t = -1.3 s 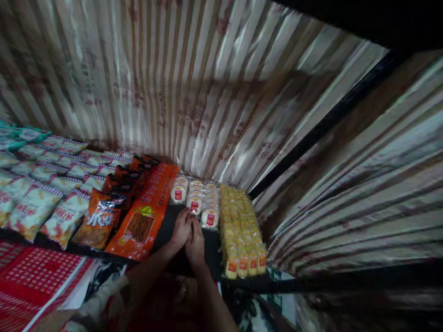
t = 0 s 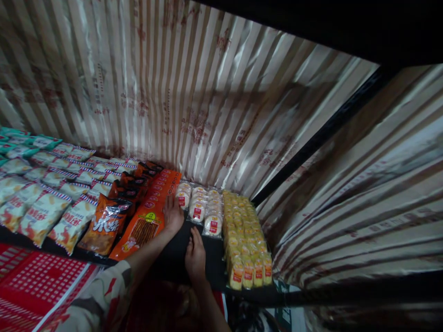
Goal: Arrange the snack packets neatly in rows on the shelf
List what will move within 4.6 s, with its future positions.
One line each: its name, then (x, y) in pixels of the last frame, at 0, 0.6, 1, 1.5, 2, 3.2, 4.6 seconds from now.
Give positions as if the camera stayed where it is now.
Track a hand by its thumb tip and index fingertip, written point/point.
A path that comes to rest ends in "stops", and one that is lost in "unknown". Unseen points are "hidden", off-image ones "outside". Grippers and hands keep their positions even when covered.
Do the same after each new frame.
round white cake packet with red label: (213, 226) (213, 226) (213, 226) (213, 226) (213, 226) (213, 235) (213, 232)
left hand: (178, 208)/(177, 197) (181, 203)/(183, 190) (179, 204)/(182, 194) (177, 204)/(181, 192) (176, 201)/(179, 189) (206, 236)/(209, 222) (205, 236)/(208, 224)
right hand: (192, 240)/(191, 229) (191, 242)/(190, 230) (191, 242)/(189, 230) (189, 236)/(188, 224) (190, 237)/(189, 224) (207, 262)/(210, 242) (206, 257)/(210, 239)

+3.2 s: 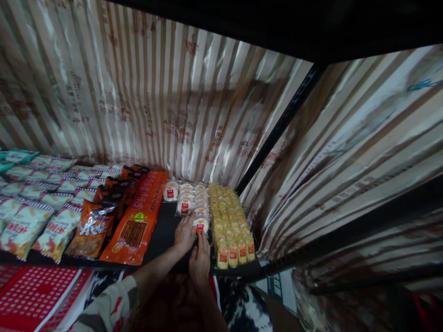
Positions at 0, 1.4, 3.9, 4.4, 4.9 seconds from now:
right hand: (197, 249)/(198, 232) (195, 245)/(198, 229) (173, 298)/(167, 294) (173, 299)/(166, 288) (163, 317)/(157, 296)

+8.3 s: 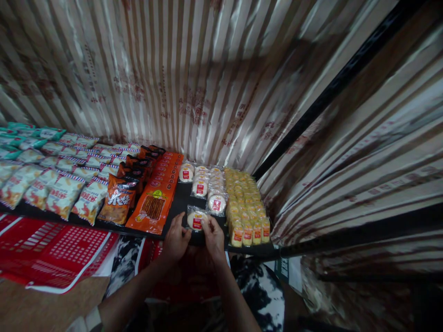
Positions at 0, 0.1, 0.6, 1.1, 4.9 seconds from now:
round white cake packet with red label: (197, 220) (196, 219) (195, 215) (192, 208) hidden
left hand: (187, 229)/(185, 213) (189, 227)/(185, 211) (189, 217)/(190, 208) (186, 211)/(187, 203) unknown
right hand: (203, 220)/(201, 219) (202, 218)/(200, 217) (202, 214)/(203, 211) (198, 209)/(202, 203) unknown

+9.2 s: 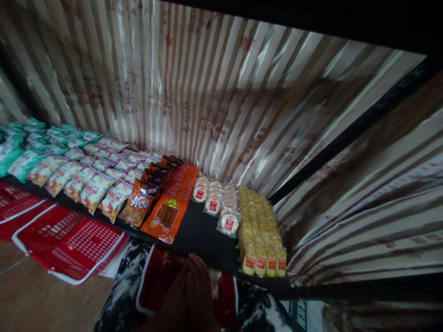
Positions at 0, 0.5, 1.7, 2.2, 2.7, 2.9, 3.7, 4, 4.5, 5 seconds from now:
long orange snack stick packet: (173, 202) (173, 202) (177, 192) (177, 195) (177, 193) (177, 194) stops
left hand: (201, 281)/(209, 261) (180, 245)/(189, 238) (186, 201)/(187, 189) stops
right hand: (191, 273)/(186, 260) (198, 241)/(194, 231) unknown

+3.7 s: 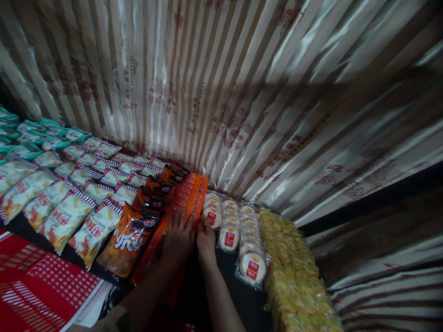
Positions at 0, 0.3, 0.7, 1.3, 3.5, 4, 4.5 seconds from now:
right hand: (200, 224)/(199, 213) (197, 221)/(198, 214) (195, 215)/(196, 209) (195, 213)/(196, 210) (194, 208)/(195, 207) unknown

